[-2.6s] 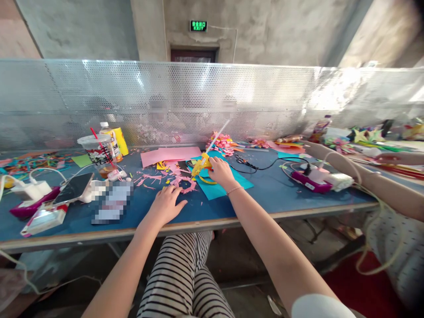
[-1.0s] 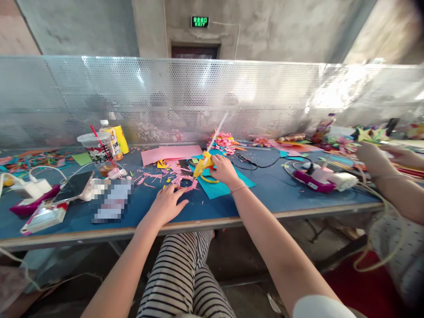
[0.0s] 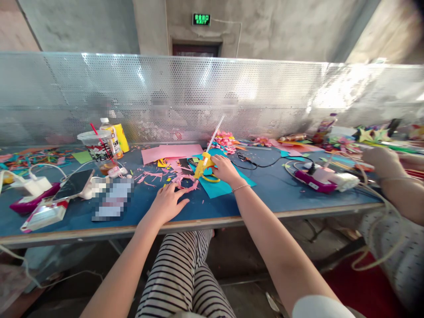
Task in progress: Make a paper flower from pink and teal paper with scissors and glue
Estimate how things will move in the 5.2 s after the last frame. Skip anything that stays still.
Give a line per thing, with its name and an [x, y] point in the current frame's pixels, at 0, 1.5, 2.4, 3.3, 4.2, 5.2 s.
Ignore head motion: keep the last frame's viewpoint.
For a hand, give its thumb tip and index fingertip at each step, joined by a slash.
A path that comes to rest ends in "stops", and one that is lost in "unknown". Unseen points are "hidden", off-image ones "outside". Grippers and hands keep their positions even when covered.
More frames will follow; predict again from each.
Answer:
yellow hot glue gun: [203, 163] [200, 166] [195, 166] [196, 163] [195, 165] [241, 154]
right hand: [212, 167]/[209, 164] [207, 168]/[206, 167] [203, 170]/[200, 166] [199, 170]/[202, 163] [200, 172]/[201, 167] [236, 160]/[246, 157]

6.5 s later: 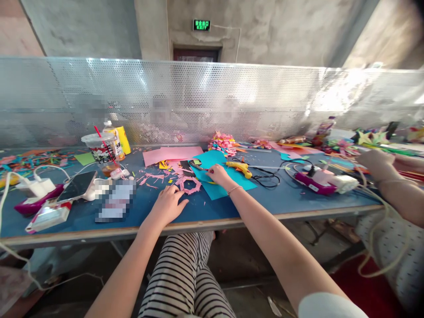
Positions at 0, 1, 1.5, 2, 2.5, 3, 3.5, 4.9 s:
left hand: [187, 200]/[185, 193] [187, 199]/[186, 194] [187, 199]/[186, 193] [187, 199]/[186, 193] [186, 199]/[186, 193] [186, 199]/[185, 194] [186, 200]/[186, 194] [187, 177]/[188, 177]
right hand: [207, 171]/[209, 173] [195, 175]/[194, 176] [194, 177]/[193, 178] [194, 178]/[192, 174] [192, 185]/[182, 181] [192, 193]/[182, 186] [193, 189]/[183, 183] unknown

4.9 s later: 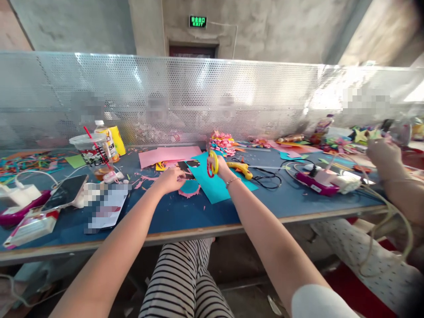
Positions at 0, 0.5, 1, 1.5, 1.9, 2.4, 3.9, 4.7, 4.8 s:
left hand: [184, 180]/[186, 180] [181, 185]/[183, 186] [181, 187]/[182, 188] [177, 187]/[183, 189] [184, 192]/[183, 190] [183, 192]/[185, 191] [187, 194]/[184, 190] [170, 181]/[170, 183] [169, 186]/[167, 187]

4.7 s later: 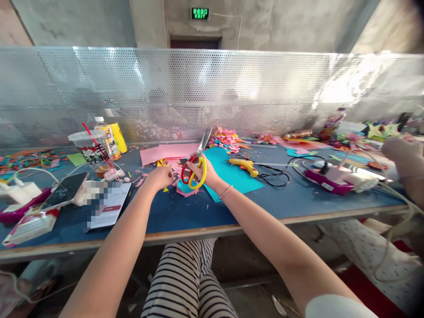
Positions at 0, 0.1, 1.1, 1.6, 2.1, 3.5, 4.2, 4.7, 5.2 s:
red and yellow scissors: [198, 157] [196, 159] [196, 158] [196, 159] [194, 160] [194, 161] [185, 170] [193, 161] [193, 161]
left hand: [172, 179]/[172, 181] [171, 183]/[169, 185] [176, 189]/[170, 189] [176, 189]/[172, 188] [182, 182]/[172, 185] unknown
right hand: [188, 163]/[191, 158] [184, 168]/[188, 162] [187, 166]/[190, 161] [192, 167]/[188, 162] [192, 169]/[189, 163] [188, 171]/[187, 162] [181, 183]/[177, 174] [185, 173]/[186, 165] unknown

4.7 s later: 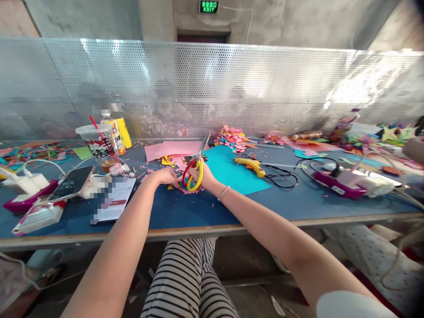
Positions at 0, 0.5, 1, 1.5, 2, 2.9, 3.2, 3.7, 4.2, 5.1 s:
red and yellow scissors: [199, 159] [199, 159] [199, 158] [209, 152] [195, 157] [202, 155] [203, 155] [193, 160] [192, 162] [189, 167]

